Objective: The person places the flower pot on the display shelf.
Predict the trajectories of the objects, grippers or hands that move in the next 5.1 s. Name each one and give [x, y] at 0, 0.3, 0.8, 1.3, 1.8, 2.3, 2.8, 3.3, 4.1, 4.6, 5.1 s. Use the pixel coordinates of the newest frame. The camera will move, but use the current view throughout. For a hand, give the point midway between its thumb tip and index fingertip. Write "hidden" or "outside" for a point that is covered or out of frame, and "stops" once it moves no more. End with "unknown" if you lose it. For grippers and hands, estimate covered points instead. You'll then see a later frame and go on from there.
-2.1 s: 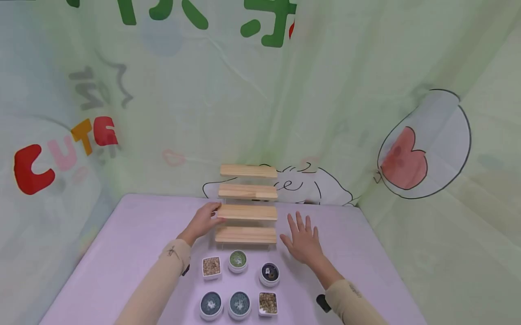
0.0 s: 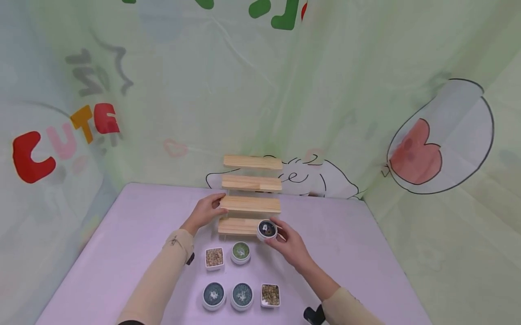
round white pot with black filling: [267, 230] [259, 200] [250, 175] [246, 160] [243, 157] stops
square white pot with dark brown gravel: [270, 295] [270, 295] [270, 295] [270, 295] [270, 295] [270, 295] [270, 295] [270, 295] [270, 294] [268, 292] [270, 253]
right hand: [278, 228] [271, 199] [262, 172] [258, 157] [256, 153] [261, 152] [272, 183] [278, 243] [279, 293] [277, 288] [281, 250]

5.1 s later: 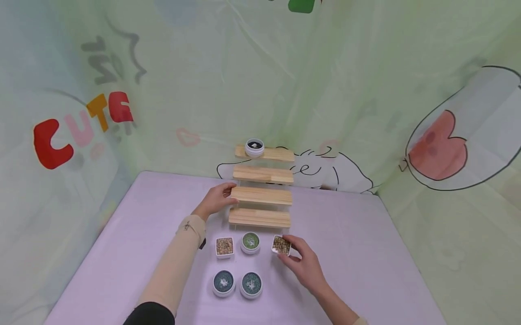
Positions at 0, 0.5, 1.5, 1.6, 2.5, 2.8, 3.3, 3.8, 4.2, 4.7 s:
square white pot with dark brown gravel: [281, 246] [288, 196] [284, 149] stops
right hand: [292, 244] [299, 195] [295, 145] [295, 146] [295, 143] [296, 149] [288, 188] [277, 242] [268, 278] [264, 285]

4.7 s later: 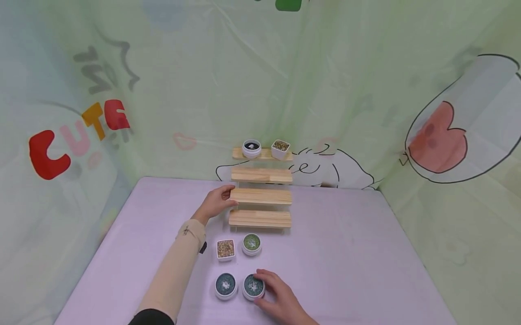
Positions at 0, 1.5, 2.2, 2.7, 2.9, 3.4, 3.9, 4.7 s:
round white pot with teal filling: [253, 286] [261, 215] [260, 186] [256, 172] [253, 170] stops
right hand: [265, 286] [272, 214] [269, 185] [266, 170] [264, 169] [262, 166] [267, 167] [268, 197]

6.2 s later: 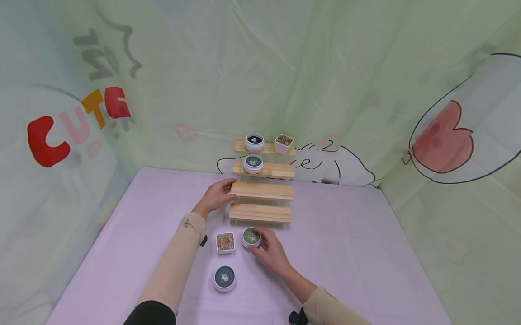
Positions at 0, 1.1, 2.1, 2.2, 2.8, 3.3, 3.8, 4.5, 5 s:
round white pot with green filling: [252, 237] [257, 227] [282, 181] [283, 177] [283, 167] stops
right hand: [263, 238] [267, 226] [293, 180] [294, 177] [293, 166] [291, 163] [290, 170] [273, 202] [252, 226]

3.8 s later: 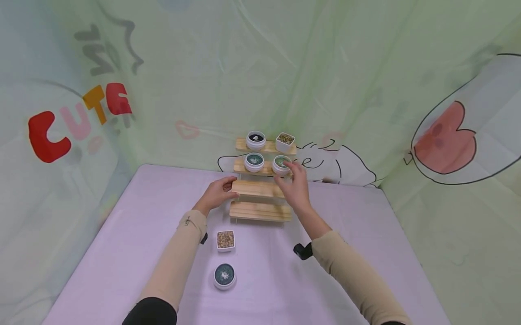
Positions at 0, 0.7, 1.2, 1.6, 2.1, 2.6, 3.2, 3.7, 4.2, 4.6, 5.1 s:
square white pot with light brown gravel: [225, 240] [225, 240] [225, 240] [225, 240] [226, 241] [226, 240] [232, 235] [243, 221] [251, 206] [255, 192] [253, 183]
right hand: [291, 169] [274, 201] [253, 225] [245, 234] [239, 242] [238, 242] [244, 237] [255, 223] [263, 206] [266, 192] [264, 183]

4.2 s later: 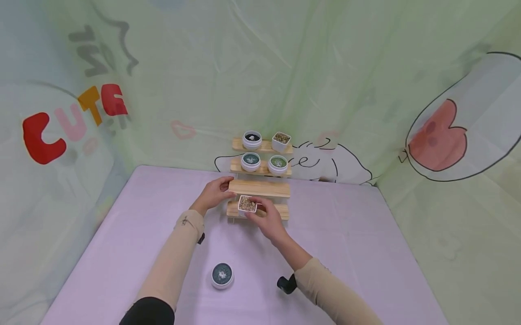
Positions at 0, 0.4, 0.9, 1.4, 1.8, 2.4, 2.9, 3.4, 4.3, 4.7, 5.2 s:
square white pot with light brown gravel: [247, 205] [251, 191] [249, 182] stops
round white pot with dark blue filling: [221, 275] [221, 275] [221, 275] [221, 275] [221, 275] [221, 275] [221, 275] [221, 275] [222, 275] [223, 273] [243, 235]
right hand: [259, 205] [263, 192] [261, 182] [261, 181] [261, 181] [263, 194] [258, 213] [247, 240] [234, 275] [234, 272] [255, 234]

